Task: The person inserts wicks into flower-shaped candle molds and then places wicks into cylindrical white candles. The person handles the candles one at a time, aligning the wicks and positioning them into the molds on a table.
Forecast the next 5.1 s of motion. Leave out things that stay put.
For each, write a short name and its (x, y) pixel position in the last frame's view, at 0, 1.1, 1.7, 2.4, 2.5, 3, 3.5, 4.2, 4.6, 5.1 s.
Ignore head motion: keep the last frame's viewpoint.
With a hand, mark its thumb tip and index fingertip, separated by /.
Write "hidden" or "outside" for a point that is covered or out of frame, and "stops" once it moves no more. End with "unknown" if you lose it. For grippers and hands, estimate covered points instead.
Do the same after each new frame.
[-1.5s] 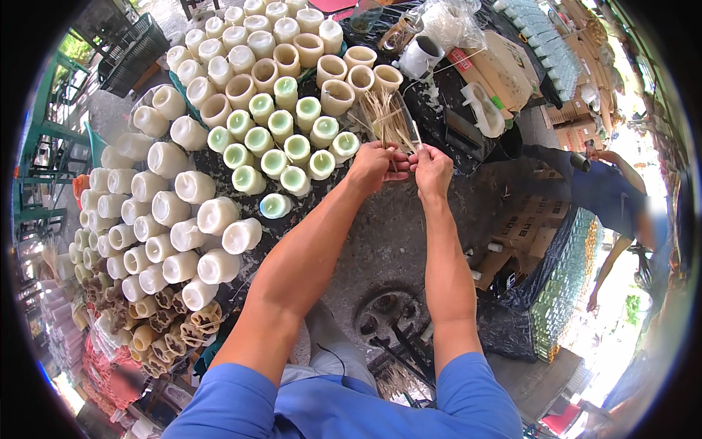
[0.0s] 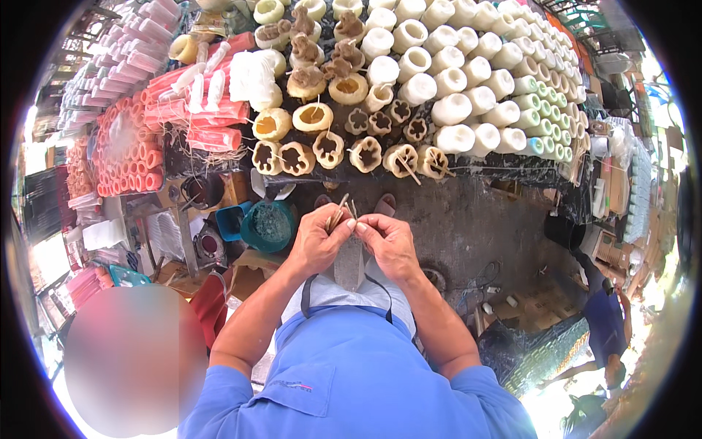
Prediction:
bunch of thin wooden sticks: (341, 213) (344, 155) (342, 155) (338, 151) (338, 151) (345, 157) (314, 164) (302, 176) (309, 166) hidden
split wooden wick stick: hidden (369, 172) (362, 158) stops
split wooden wick stick: hidden hidden hidden hidden hidden hidden hidden (327, 186) (334, 178) (362, 145)
left hand: (352, 223)/(348, 223) (341, 155)/(345, 152) (351, 156)/(356, 150) (353, 158)/(354, 153) (354, 158)/(355, 153) (359, 163)/(360, 157) (335, 160)/(348, 170) (328, 180)/(325, 183) (333, 170)/(329, 175) (316, 139)/(331, 123)
right hand: (358, 226)/(352, 227) (380, 183)/(381, 183) (368, 168)/(370, 169) (371, 181)/(379, 177) (372, 183)/(378, 177) (376, 181)/(377, 172) (362, 184)/(365, 173) (328, 189)/(327, 185) (334, 177)/(331, 183) (370, 152)/(369, 155)

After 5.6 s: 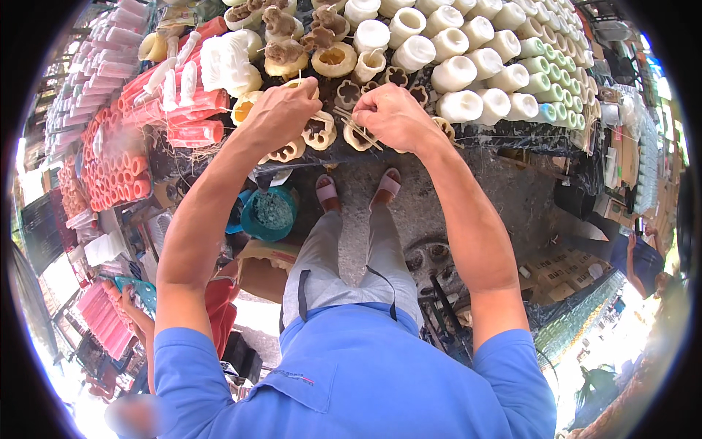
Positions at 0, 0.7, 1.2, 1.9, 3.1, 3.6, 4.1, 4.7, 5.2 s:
bunch of thin wooden sticks: hidden (301, 113) (300, 114) (299, 109) (281, 195) hidden hidden hidden hidden
split wooden wick stick: (344, 114) (318, 122) (315, 117) (318, 118) (317, 126) stops
split wooden wick stick: hidden hidden hidden hidden (298, 199) (297, 211) (293, 196) (295, 158) (295, 155)
left hand: (298, 119)/(308, 110) (305, 118)/(303, 114) (307, 120)/(306, 121) (308, 118)/(308, 112) (292, 196)/(291, 196) (279, 185)/(281, 194) (284, 194)/(285, 195) (253, 156)/(261, 145) (262, 149)/(264, 146)
right hand: (358, 117)/(359, 118) (333, 120)/(336, 117) (325, 116)/(328, 111) (327, 116)/(328, 114) (301, 204)/(300, 197) (292, 205)/(286, 198) (296, 209)/(296, 199) (304, 162)/(308, 159) (304, 159)/(310, 159)

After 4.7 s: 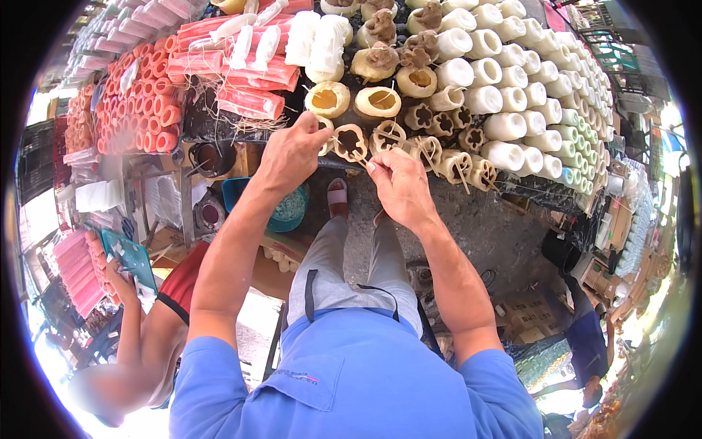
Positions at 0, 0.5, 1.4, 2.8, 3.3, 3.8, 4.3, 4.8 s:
split wooden wick stick: (361, 160) (360, 158) (347, 135) stops
split wooden wick stick: hidden hidden hidden hidden hidden (326, 205) (326, 200) (330, 164)
left hand: (315, 145)/(325, 137) (324, 141)/(326, 139) (337, 139)/(348, 124) (340, 139)/(349, 122) (337, 126)/(337, 116) (321, 189)/(331, 180) (314, 197)/(309, 194) (302, 150)/(300, 147)
right hand: (371, 167)/(372, 165) (371, 164)/(373, 166) (355, 143)/(357, 143) (367, 156)/(363, 143) (366, 149)/(362, 134) (327, 200)/(324, 198) (337, 198)/(336, 194) (341, 173)/(341, 172)

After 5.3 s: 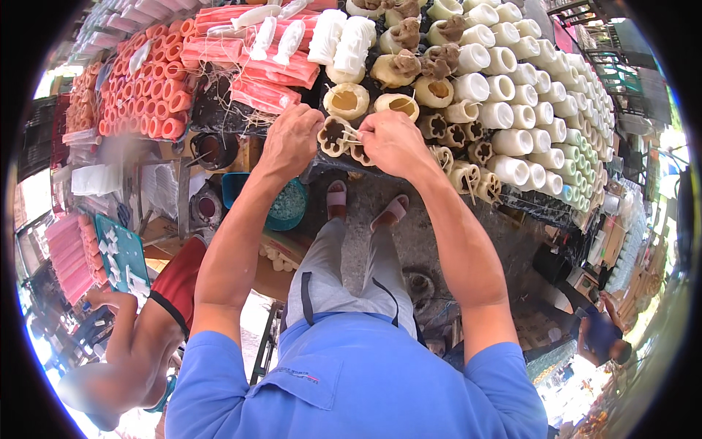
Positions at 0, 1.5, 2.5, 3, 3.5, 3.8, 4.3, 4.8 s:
split wooden wick stick: (350, 137) (337, 127) stops
left hand: (318, 123)/(319, 122) (322, 124)/(322, 123) (328, 124)/(324, 124) (330, 126)/(328, 122) (284, 178)/(283, 167) (344, 228)/(351, 215) (426, 227)/(428, 222) (509, 224)/(510, 243)
right hand: (365, 136)/(365, 138) (352, 130)/(354, 125) (351, 139)/(354, 137) (350, 144)/(354, 141) (365, 199)/(361, 192) (349, 242)/(348, 237) (424, 255)/(424, 234) (498, 266)/(519, 249)

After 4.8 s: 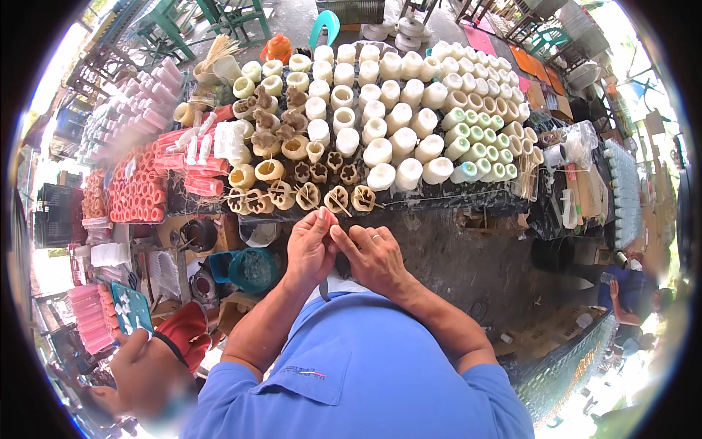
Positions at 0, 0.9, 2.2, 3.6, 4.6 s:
left hand: (322, 209)/(332, 224) (297, 254)/(289, 253) (365, 96)/(361, 90) (402, 137)/(403, 130) (384, 142)/(382, 151)
right hand: (346, 249)/(331, 223) (307, 273)/(306, 244) (438, 194)/(435, 193) (422, 131)/(416, 137) (418, 134)/(417, 144)

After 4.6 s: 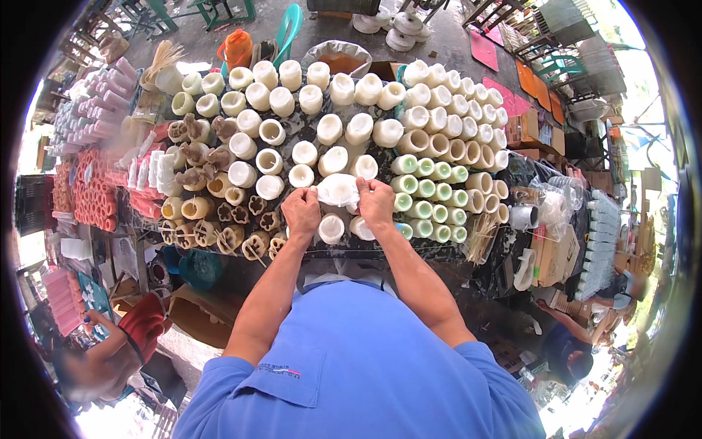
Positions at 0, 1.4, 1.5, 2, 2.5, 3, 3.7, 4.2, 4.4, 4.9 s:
white silicone candle mold: (338, 192) (353, 218) (356, 220) (371, 217) (372, 225) (357, 226) (354, 196) (403, 193) (379, 219) (327, 234)
white carved candle: (338, 184) (344, 178) (347, 178) (370, 176) (372, 203) (348, 204) (301, 193) (260, 171) (174, 185) (149, 157)
left hand: (314, 187)/(312, 193) (345, 244)/(331, 210) (346, 245)/(331, 218) (352, 242)/(348, 201) (369, 237)/(352, 225) (352, 236)/(339, 222) (323, 221)/(314, 182) (271, 187)/(255, 169) (180, 180)/(174, 168) (157, 161)/(141, 151)
right hand: (357, 179)/(354, 189) (353, 253)/(379, 198) (355, 254)/(382, 193) (364, 250)/(393, 205) (367, 238)/(389, 222) (360, 242)/(367, 214) (356, 199)/(360, 194) (402, 207)/(399, 183) (377, 228)/(374, 197) (331, 251)/(333, 212)

